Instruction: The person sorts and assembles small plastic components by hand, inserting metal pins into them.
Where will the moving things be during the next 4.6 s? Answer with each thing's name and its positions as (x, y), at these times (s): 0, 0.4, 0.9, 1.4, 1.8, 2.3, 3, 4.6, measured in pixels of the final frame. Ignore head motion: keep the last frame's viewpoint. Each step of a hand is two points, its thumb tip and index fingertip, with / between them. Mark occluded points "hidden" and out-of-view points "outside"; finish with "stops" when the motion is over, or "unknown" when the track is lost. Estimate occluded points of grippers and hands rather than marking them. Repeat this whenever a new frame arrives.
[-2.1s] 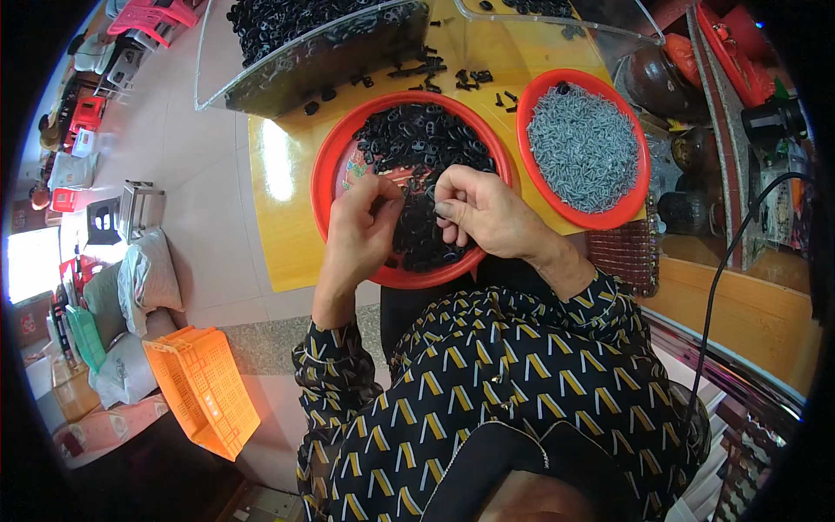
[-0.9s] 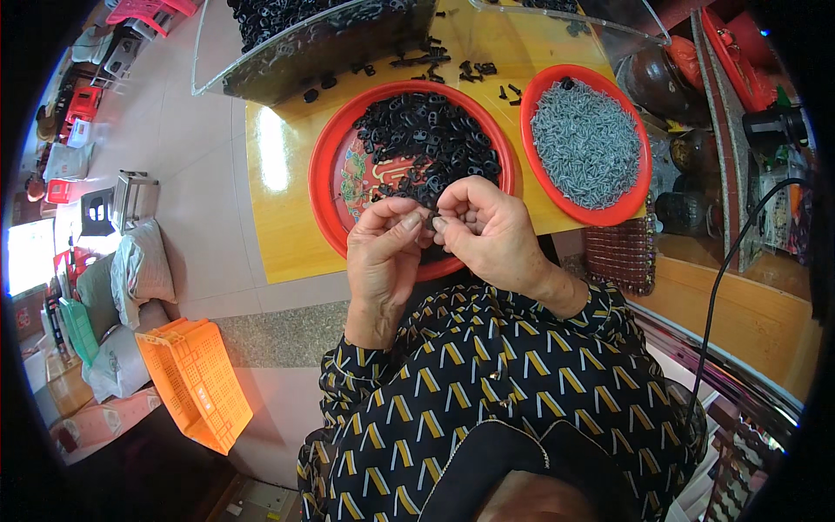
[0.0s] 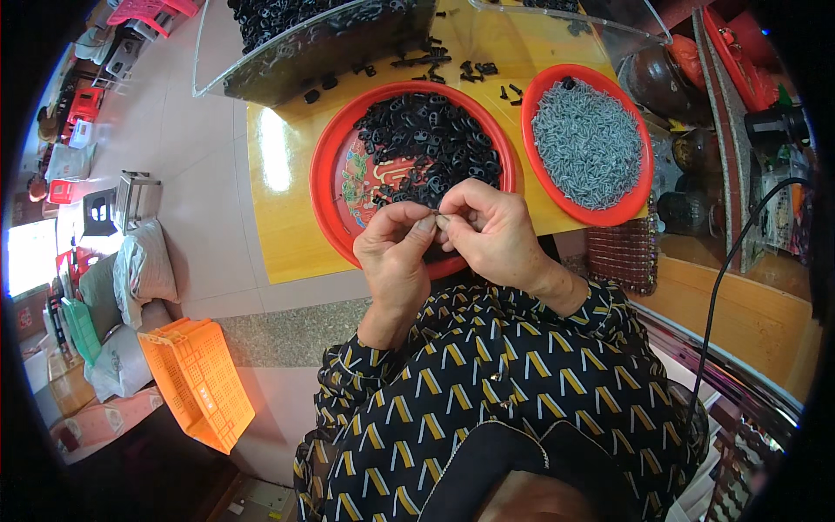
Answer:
small black plastic lever: (436, 214) (486, 186) (477, 188) (473, 191) (456, 193) (444, 198) (439, 207) hidden
small metal pin: (434, 215) (480, 183) (469, 188) (458, 192) (449, 196) (439, 202) hidden hidden
black plastic buckle frame: hidden hidden hidden hidden (411, 201) (409, 204) (423, 212) (431, 217)
left hand: (428, 219)/(424, 211) (361, 200)/(354, 187) (399, 205)/(402, 188) (401, 191)/(405, 180) (408, 206)/(411, 185) (404, 201)/(407, 187) (423, 223)/(416, 197) (430, 226)/(429, 201)
right hand: (444, 220)/(447, 216) (495, 189)/(485, 177) (485, 191)/(482, 190) (477, 192)/(475, 195) (464, 189)/(459, 186) (452, 196)/(450, 197) (443, 211)/(445, 205) (439, 214)/(440, 210)

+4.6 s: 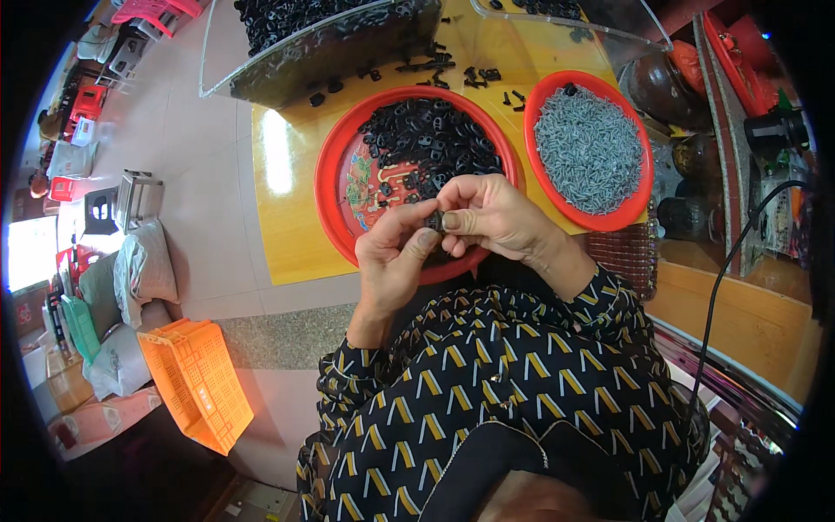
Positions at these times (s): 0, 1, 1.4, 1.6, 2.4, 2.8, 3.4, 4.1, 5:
small black plastic lever: hidden hidden hidden hidden (444, 201) (445, 209) (437, 219) (442, 220) (462, 204)
small metal pin: hidden hidden hidden hidden hidden (417, 213) (431, 218) (438, 220) (457, 205)
left hand: (433, 231)/(433, 206) (362, 223)/(363, 212) (358, 206)/(364, 198) (369, 197)/(372, 192) (392, 200)/(392, 190) (409, 220)/(408, 209) (418, 222)/(411, 205) (429, 225)/(422, 213) (388, 224)/(389, 212)
right hand: (443, 218)/(444, 214) (406, 186)/(400, 181) (391, 191)/(386, 183) (416, 187)/(406, 179) (447, 203)/(446, 203) (448, 217)/(445, 212) (443, 225)/(441, 221) (446, 227)/(446, 223) (468, 203)/(461, 201)

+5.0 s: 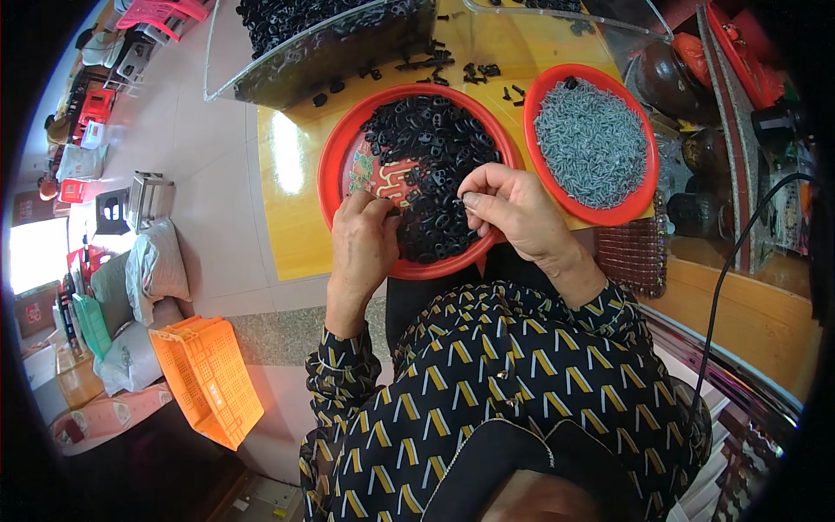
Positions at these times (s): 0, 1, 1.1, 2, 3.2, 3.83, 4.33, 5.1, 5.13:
small black plastic lever: (462, 198) (446, 206) (445, 207) (449, 200) hidden hidden hidden hidden hidden
small metal pin: (457, 200) (439, 207) (439, 209) (443, 203) hidden hidden hidden hidden hidden
left hand: (391, 220)/(392, 208) (426, 218)/(423, 203) (430, 218)/(427, 201) (412, 210)/(409, 187) (433, 223)/(428, 197) (432, 227)/(433, 204) (432, 225)/(431, 199) (365, 207)/(366, 199) (369, 205)/(369, 199)
right hand: (468, 198)/(461, 195) (456, 207)/(446, 199) (456, 208)/(446, 197) (454, 204)/(451, 202) (446, 209)/(448, 209) (445, 217)/(446, 214) (443, 213)/(445, 210) (471, 96)/(459, 97) (460, 113)/(451, 112)

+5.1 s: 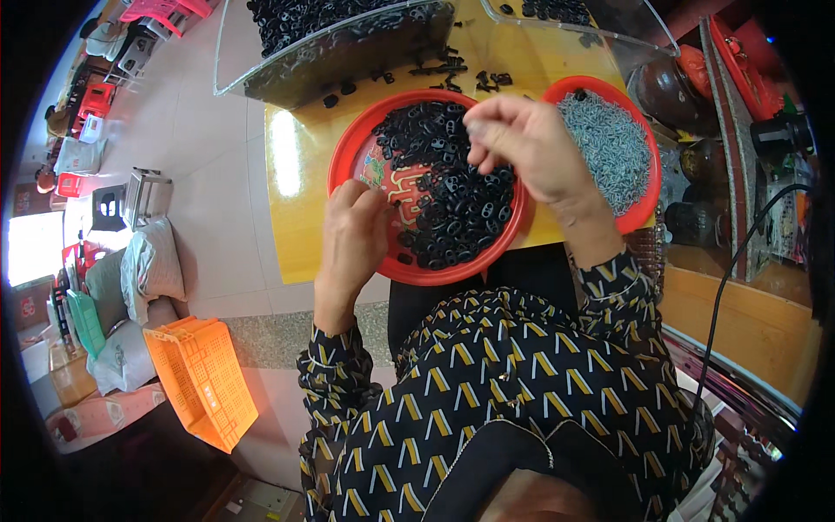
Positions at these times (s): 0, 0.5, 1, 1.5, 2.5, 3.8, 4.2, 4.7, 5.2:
small black plastic lever: hidden hidden hidden hidden (469, 203) (451, 216) (453, 205) (494, 184) (485, 190)
small metal pin: hidden hidden hidden hidden (440, 210) (447, 214) (451, 206) (489, 185) (479, 192)
left hand: (380, 208)/(381, 201) (382, 206)/(386, 197) (375, 202)/(379, 192) (383, 210)/(387, 200) (434, 213)/(433, 200) (441, 219)/(434, 206) (446, 215)/(440, 199) (432, 177)/(438, 166) (441, 187)/(441, 181)
right hand: (480, 121)/(470, 119) (447, 176)/(448, 169) (429, 183)/(422, 176) (452, 201)/(456, 193) (471, 207)/(469, 206) (457, 220)/(457, 219) (459, 210)/(457, 211) (497, 185)/(495, 181) (492, 191)/(488, 188)

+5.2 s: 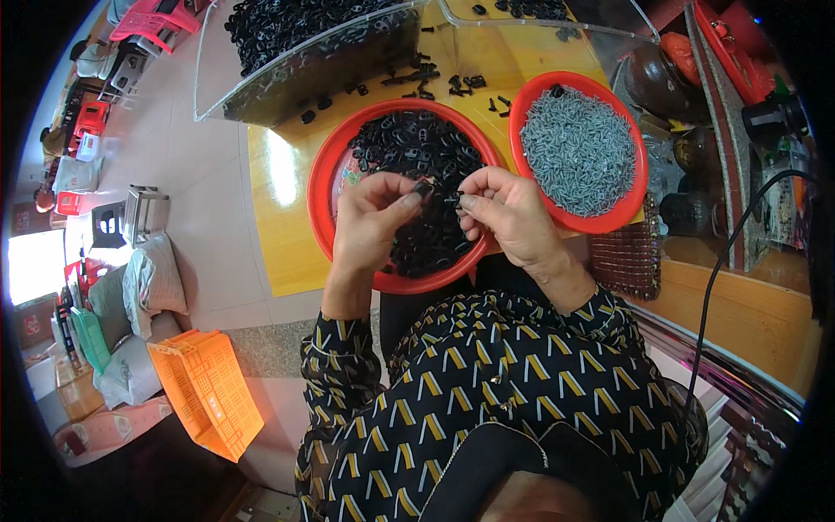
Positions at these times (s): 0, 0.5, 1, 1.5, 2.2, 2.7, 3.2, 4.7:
small black plastic lever: (458, 198) (429, 214) (432, 217) (422, 232) (430, 223) hidden hidden hidden
small metal pin: (451, 201) (439, 208) (425, 217) (414, 232) (424, 228) hidden hidden hidden
black plastic buckle frame: (423, 189) (418, 223) (425, 228) (410, 225) (412, 227) (420, 231) (423, 239) hidden
left hand: (414, 198)/(413, 192) (417, 234)/(417, 208) (425, 240)/(423, 211) (400, 225)/(404, 210) (409, 237)/(406, 210) (419, 243)/(415, 215) (417, 246)/(418, 221) (352, 238)/(347, 225)
right hand: (464, 198)/(460, 196) (436, 216)/(431, 212) (442, 217)/(434, 213) (434, 230)/(427, 226) (435, 224)/(437, 223) (434, 230)/(437, 230) (432, 237)/(433, 232) (507, 60)/(491, 62)

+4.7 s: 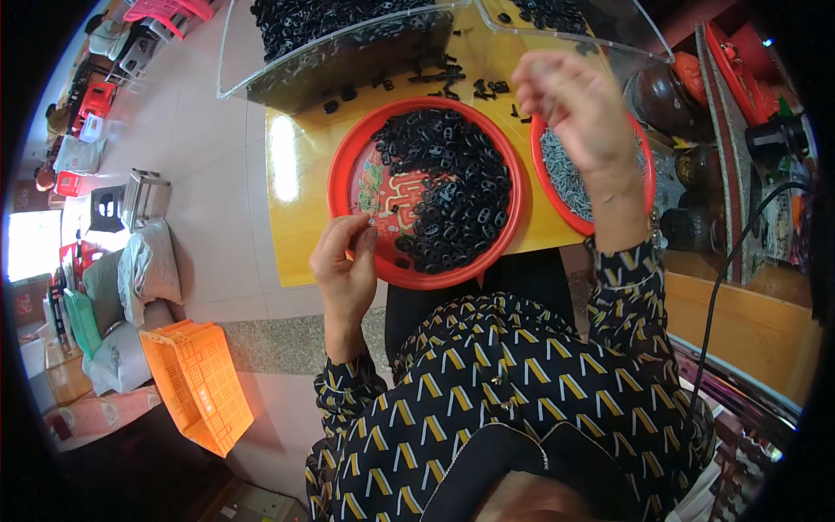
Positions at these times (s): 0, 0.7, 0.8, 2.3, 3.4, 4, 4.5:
left hand: (371, 229)/(367, 216) (369, 193)/(370, 190) (371, 193)/(372, 190) (380, 203)/(381, 190) (375, 196)/(371, 186) (411, 214)/(405, 197) (415, 213)/(410, 197)
right hand: (542, 69)/(526, 69) (433, 183)/(427, 178) (432, 183)/(427, 178) (428, 211)/(420, 209) (396, 203)/(400, 201) (438, 209)/(432, 203) (444, 225)/(442, 214)

